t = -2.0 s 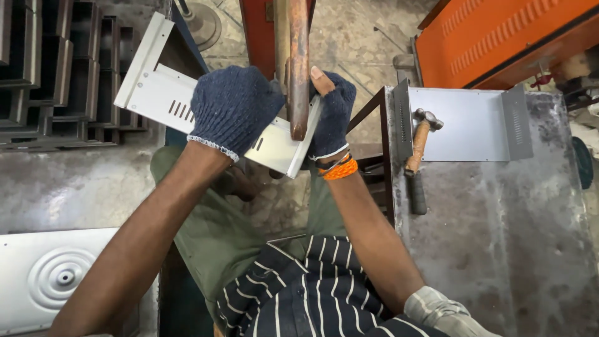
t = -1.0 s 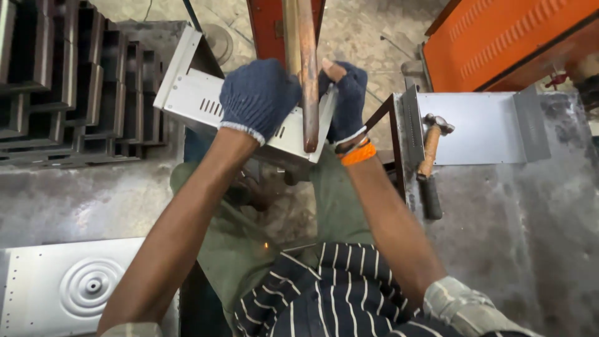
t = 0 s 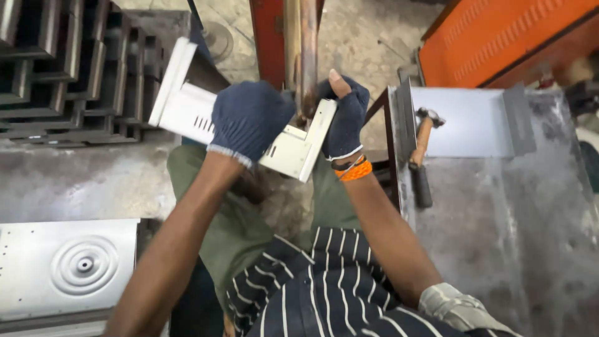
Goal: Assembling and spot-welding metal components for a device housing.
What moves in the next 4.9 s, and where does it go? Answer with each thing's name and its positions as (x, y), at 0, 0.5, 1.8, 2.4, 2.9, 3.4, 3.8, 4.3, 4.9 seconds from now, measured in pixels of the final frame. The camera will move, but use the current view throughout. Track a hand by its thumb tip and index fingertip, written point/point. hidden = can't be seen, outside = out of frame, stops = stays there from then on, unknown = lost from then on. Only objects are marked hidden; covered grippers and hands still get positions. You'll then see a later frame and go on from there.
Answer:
open sheet-metal housing with vent slots: (239, 124) (379, 229) (498, 199) stops
metal base panel with embossed rings: (66, 267) (66, 267) (66, 267) (66, 256) (69, 266) (125, 274) (371, 56) (400, 71) (314, 75)
left hand: (288, 98)/(274, 110) (377, 196)/(356, 224) (237, 167)/(231, 165) (109, 289)/(94, 309) (18, 314)/(17, 311) outside/(18, 168) (352, 166)/(339, 135) (365, 161)/(361, 158) (294, 145)/(300, 142)
right hand: (332, 76)/(323, 101) (474, 165)/(440, 197) (449, 173)/(454, 172) (293, 201)/(296, 195) (211, 254)/(195, 207) (218, 262)/(230, 212) (428, 129)/(408, 98) (378, 159)/(366, 148) (322, 165)/(318, 156)

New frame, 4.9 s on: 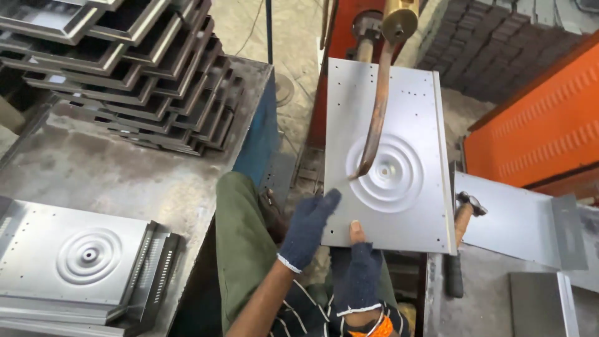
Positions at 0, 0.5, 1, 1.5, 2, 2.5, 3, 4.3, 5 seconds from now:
metal base panel with embossed rings: (386, 154) (385, 152) (388, 153) (381, 159) (379, 160) (379, 160) (378, 148) (380, 140) (390, 147)
narrow metal side panel with holes: (51, 19) (58, 18) (153, 44) (245, 127) (203, 174) (233, 150) (269, 186) (308, 150) (321, 146)
left hand: (332, 199)/(339, 197) (129, 42)/outside (216, 93)/(218, 97) (258, 164)/(266, 159) (189, 178)/(175, 164) (210, 159)/(232, 153) (269, 182)/(288, 182) (296, 139)/(322, 138) (332, 184)/(310, 144)
right hand: (356, 226)/(353, 215) (353, 224)/(345, 216) (358, 224)/(349, 215) (359, 225)/(347, 216) (359, 226)/(351, 215) (361, 228)/(358, 215) (365, 221)/(362, 210) (367, 216)/(360, 209) (415, 233)/(384, 210)

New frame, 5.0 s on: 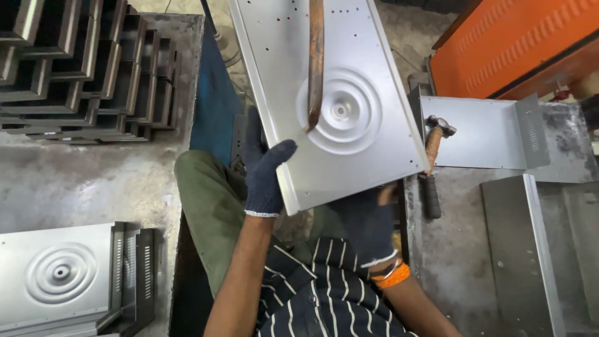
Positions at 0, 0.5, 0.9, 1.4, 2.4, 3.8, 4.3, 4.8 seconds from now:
metal base panel with embossed rings: (332, 94) (334, 91) (355, 62) (356, 43) (307, 89) (379, 88) (374, 72) (371, 80)
narrow metal side panel with holes: (260, 108) (263, 104) (282, 79) (284, 60) (252, 139) (374, 163) (375, 149) (374, 153)
left hand: (289, 148)/(257, 108) (288, 137)/(258, 97) (301, 102)/(283, 58) (298, 80)/(278, 41) (311, 163)/(262, 146) (285, 123)/(272, 91) (277, 118)/(263, 89) (274, 121)/(264, 94)
right hand: (387, 182)/(353, 164) (441, 120)/(400, 106) (446, 108)/(412, 99) (435, 108)/(406, 103) (442, 100)/(403, 93) (472, 110)/(463, 106) (470, 85)/(457, 82) (468, 90)/(449, 82)

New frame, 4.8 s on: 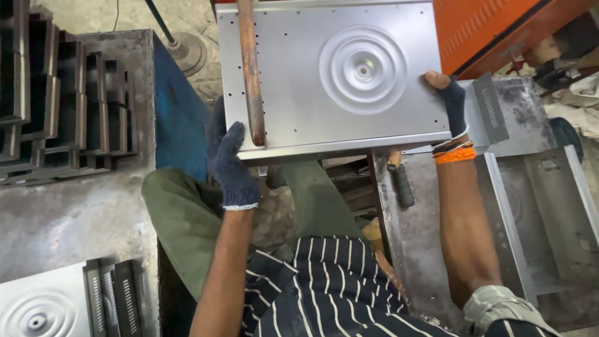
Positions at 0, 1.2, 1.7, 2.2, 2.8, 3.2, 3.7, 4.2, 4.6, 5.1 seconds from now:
metal base panel with embossed rings: (332, 75) (331, 75) (331, 74) (332, 71) (332, 76) (333, 70) (353, 69) (358, 69) (330, 75) (289, 81)
narrow metal side panel with holes: (344, 150) (342, 149) (343, 148) (344, 147) (346, 147) (349, 144) (363, 141) (369, 142) (340, 147) (301, 155)
left hand: (236, 129)/(223, 102) (237, 122)/(225, 102) (235, 119)/(224, 102) (236, 122)/(225, 100) (236, 132)/(227, 105) (238, 129)/(227, 107) (302, 155)/(243, 101) (304, 150)/(241, 93) (280, 165)/(232, 110) (238, 163)/(176, 114)
right hand: (432, 75)/(414, 69) (428, 76)/(407, 70) (427, 76)/(407, 72) (431, 71)/(412, 70) (432, 69)/(411, 64) (431, 66)/(412, 65) (443, 61)/(431, 60) (453, 62)/(440, 58) (428, 70)/(417, 69) (400, 61)/(375, 53)

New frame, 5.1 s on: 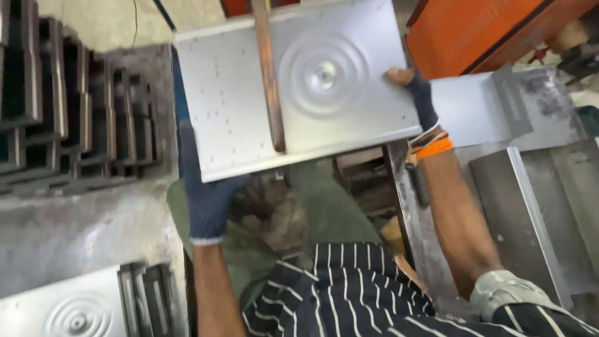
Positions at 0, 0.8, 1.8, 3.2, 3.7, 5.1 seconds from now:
metal base panel with embossed rings: (298, 86) (254, 98) (223, 97) (325, 133) (326, 142) (334, 142)
narrow metal side panel with holes: (311, 157) (265, 173) (229, 171) (270, 162) (273, 153) (281, 150)
left hand: (250, 166)/(191, 121) (195, 186)/(138, 148) (138, 170)/(111, 140) (260, 100)/(262, 99) (257, 102)/(264, 104) (268, 100)/(274, 111)
right hand: (407, 62)/(382, 55) (347, 91)/(320, 86) (317, 93)/(305, 82) (307, 97)/(315, 96) (304, 102)/(330, 113) (311, 104)/(342, 112)

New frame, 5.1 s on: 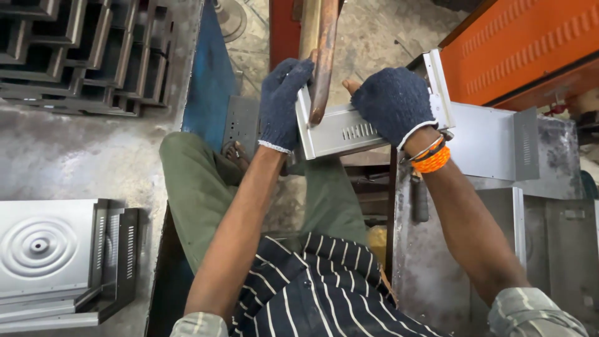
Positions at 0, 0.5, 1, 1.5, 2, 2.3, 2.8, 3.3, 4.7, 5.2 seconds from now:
metal base panel with embossed rings: (360, 129) (361, 128) (360, 128) (360, 124) (353, 106) (351, 108) (348, 148) hidden (233, 113) (235, 111)
narrow metal side panel with holes: (304, 126) (306, 128) (304, 128) (304, 122) (295, 105) (292, 105) (286, 145) (292, 174) (163, 43) (163, 44)
left hand: (305, 69)/(308, 82) (305, 70)/(308, 81) (302, 70)/(305, 81) (301, 62)/(307, 73) (290, 46)/(299, 51) (290, 46)/(290, 57) (279, 87)/(282, 92) (199, 157)/(206, 155) (267, 67)/(243, 82) (268, 64)/(246, 86)
right hand: (346, 85)/(374, 101) (346, 83)/(377, 102) (345, 83)/(375, 103) (344, 81)/(373, 102) (334, 64)/(363, 81) (333, 68)/(365, 87) (334, 101)/(366, 129) (433, 144)/(407, 164) (328, 69)/(308, 77) (327, 65)/(318, 81)

